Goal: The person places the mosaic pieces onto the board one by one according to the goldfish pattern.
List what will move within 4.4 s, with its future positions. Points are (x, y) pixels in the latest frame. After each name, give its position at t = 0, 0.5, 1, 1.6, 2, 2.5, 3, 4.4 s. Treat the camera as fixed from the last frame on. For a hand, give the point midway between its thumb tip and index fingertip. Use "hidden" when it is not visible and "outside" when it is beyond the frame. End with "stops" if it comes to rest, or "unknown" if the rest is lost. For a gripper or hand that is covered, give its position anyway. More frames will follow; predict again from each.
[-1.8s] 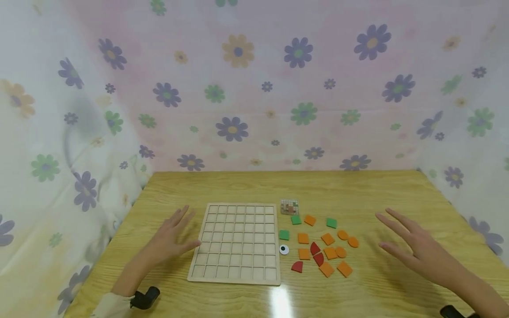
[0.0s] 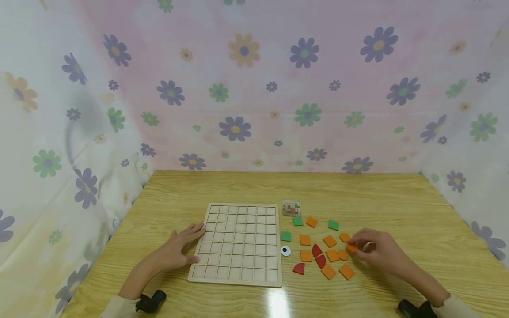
orange rounded mosaic tile: (352, 247) (327, 239) (301, 235) (275, 232) (259, 228) (240, 223) (222, 220) (210, 226)
right hand: (355, 249) (330, 240) (304, 236) (277, 234) (262, 230) (241, 226) (223, 224) (221, 227)

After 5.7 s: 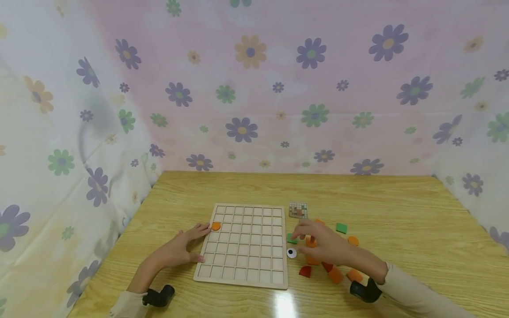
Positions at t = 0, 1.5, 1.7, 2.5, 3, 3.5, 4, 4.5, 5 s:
orange rounded mosaic tile: (353, 240) (354, 240) (353, 241) (350, 242) (338, 241) (315, 241) (297, 242) (282, 245) (269, 247)
right hand: (297, 247) (357, 247) (356, 246) (352, 246) (340, 243) (318, 244) (300, 245) (286, 247) (271, 249)

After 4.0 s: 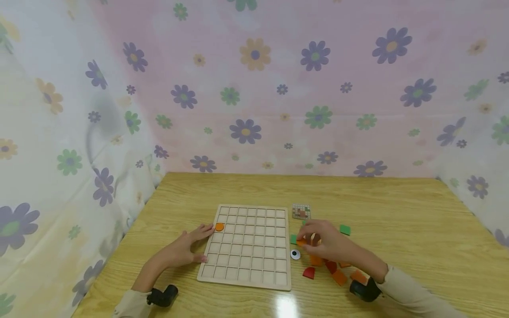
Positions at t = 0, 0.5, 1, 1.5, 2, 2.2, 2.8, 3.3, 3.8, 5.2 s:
orange rounded mosaic tile: (301, 243) (286, 246) (272, 247) (256, 248) (238, 247) (232, 248) (219, 246) (213, 248) stops
right hand: (304, 246) (290, 248) (274, 250) (258, 252) (240, 251) (234, 251) (222, 250) (216, 251) (219, 250) (280, 240)

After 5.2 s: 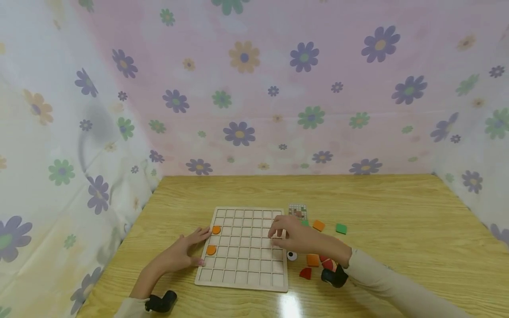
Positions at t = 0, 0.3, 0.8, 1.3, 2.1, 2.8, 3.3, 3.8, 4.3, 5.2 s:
orange rounded mosaic tile: (350, 260) (350, 260) (350, 260) (350, 260) (352, 260) (349, 260) (341, 257) (313, 253) (285, 251) (246, 255)
right hand: (275, 242) (295, 240) (323, 241) (343, 252) (355, 264) (351, 263) (345, 259) (317, 254) (287, 253) (250, 259)

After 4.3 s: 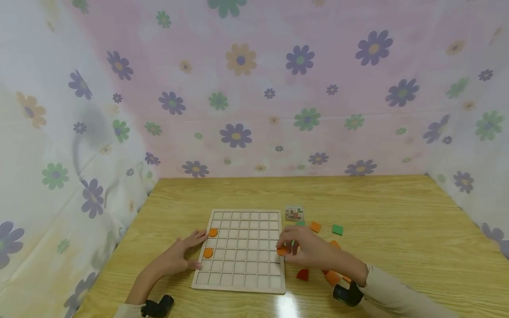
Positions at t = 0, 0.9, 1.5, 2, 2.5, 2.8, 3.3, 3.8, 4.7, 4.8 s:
orange rounded mosaic tile: (282, 252) (244, 257) (222, 263) (216, 265) stops
right hand: (284, 254) (247, 261) (224, 267) (218, 268) (237, 264) (257, 257) (295, 245) (318, 251) (323, 258) (323, 258)

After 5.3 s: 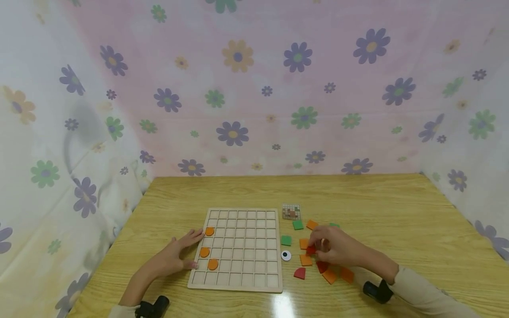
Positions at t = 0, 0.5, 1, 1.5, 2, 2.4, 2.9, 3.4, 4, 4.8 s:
red quarter-circle mosaic tile: (311, 251) (292, 242) (276, 239) (258, 236) (243, 233) (233, 231) stops
right hand: (316, 253) (298, 245) (282, 242) (263, 238) (248, 235) (237, 235) (235, 237) (235, 235) (248, 243) (287, 249)

